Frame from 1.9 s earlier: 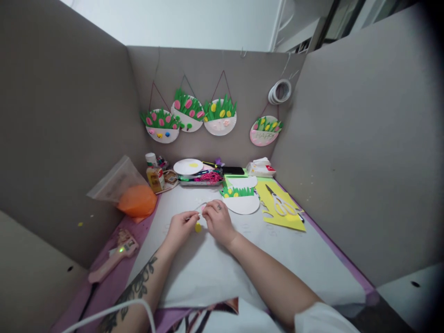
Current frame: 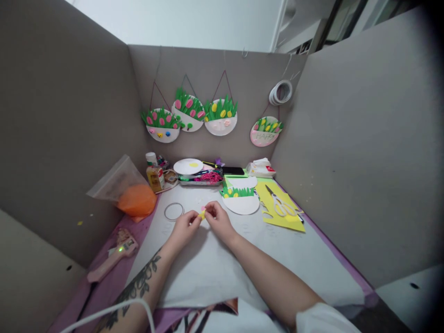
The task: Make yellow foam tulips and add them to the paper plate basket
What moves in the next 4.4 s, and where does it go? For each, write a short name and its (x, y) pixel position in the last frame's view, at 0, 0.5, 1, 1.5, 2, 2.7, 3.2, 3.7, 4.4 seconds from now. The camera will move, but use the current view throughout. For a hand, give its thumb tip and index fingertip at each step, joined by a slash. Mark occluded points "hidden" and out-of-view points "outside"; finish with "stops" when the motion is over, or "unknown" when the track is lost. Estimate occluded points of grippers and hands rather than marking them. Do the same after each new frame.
right hand: (206, 214)/(206, 209) (207, 214)/(210, 208) (204, 215)/(209, 210) (205, 212)/(212, 208) (207, 213)/(211, 206) (204, 216)/(204, 216) (205, 215)/(204, 214) (205, 212)/(202, 209) (205, 214)/(205, 219)

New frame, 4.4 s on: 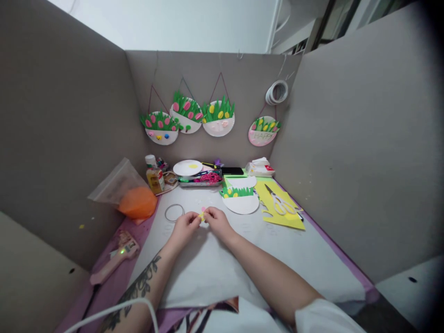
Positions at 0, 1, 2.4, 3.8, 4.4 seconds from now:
right hand: (205, 215)/(205, 220) (203, 217)/(200, 218) (204, 216)/(201, 218) (221, 205)/(213, 202) (209, 212)/(208, 214)

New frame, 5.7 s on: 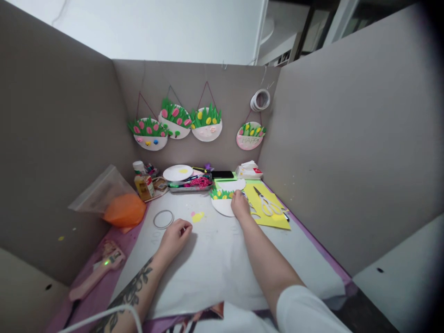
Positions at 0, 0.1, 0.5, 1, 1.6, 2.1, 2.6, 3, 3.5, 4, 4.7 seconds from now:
paper plate basket with green grass: (228, 203) (228, 203) (201, 216) (202, 217) (202, 217) (204, 218) (202, 215) (200, 214) (203, 215) stops
yellow foam tulip: hidden hidden (207, 206) (208, 205) (209, 204) (209, 204) (214, 200) (209, 205) (211, 202) stops
right hand: (235, 196)/(233, 195) (236, 195)/(235, 194) (212, 205)/(209, 204) (213, 202)/(212, 205) (215, 202)/(214, 204) (216, 201)/(214, 204) (220, 198)/(218, 200) (214, 203)/(213, 205) (217, 201)/(215, 203) (217, 201)/(215, 203) (214, 204)/(223, 189)

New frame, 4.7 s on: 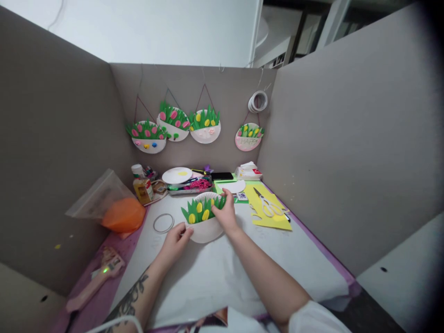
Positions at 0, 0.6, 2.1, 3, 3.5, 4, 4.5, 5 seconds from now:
thin tape roll: (163, 223) (163, 223) (163, 223) (163, 223) (163, 223) (164, 223) (177, 221) (177, 224)
paper plate basket with green grass: (205, 218) (205, 219) (203, 218) (198, 214) (206, 203) (216, 206) (225, 210) (225, 210)
yellow foam tulip: (213, 203) (212, 206) (212, 205) (204, 199) (211, 190) (216, 194) (221, 198) (226, 201)
left hand: (192, 229)/(189, 238) (192, 228)/(188, 237) (187, 227)/(183, 236) (183, 223)/(181, 232) (177, 218)/(177, 215) (171, 225)/(173, 222) (170, 223)/(172, 224) (175, 226)/(175, 229)
right hand: (215, 205)/(223, 190) (217, 200)/(231, 188) (214, 208)/(213, 192) (221, 198)/(225, 186) (227, 195)/(226, 198) unknown

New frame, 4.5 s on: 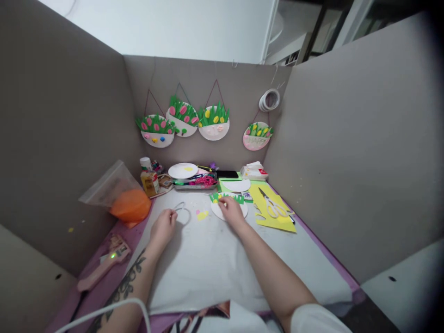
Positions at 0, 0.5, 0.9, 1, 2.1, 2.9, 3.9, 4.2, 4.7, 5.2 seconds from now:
thin tape roll: (182, 215) (182, 217) (171, 216) stops
yellow foam petal: hidden (200, 217) (200, 217) (200, 217) (196, 224) (189, 231) stops
yellow foam petal: hidden hidden hidden hidden hidden (208, 216) (201, 218) (200, 220) (201, 222) (195, 219)
left hand: (176, 216)/(177, 218) (179, 219)/(179, 222) (175, 221)/(174, 223) (177, 222)/(176, 223) (194, 227)/(193, 233) (184, 223)/(185, 224) (186, 228)/(187, 228) (188, 225)/(189, 226) (187, 223)/(189, 225) (192, 220)/(192, 216)
right hand: (221, 203)/(218, 202) (210, 212)/(206, 208) (206, 217)/(202, 211) (207, 217)/(203, 212) (200, 220)/(196, 215) (194, 226)/(190, 220) (199, 219)/(200, 214) (204, 214)/(203, 216) (202, 221)/(200, 220) (199, 217)/(201, 214)

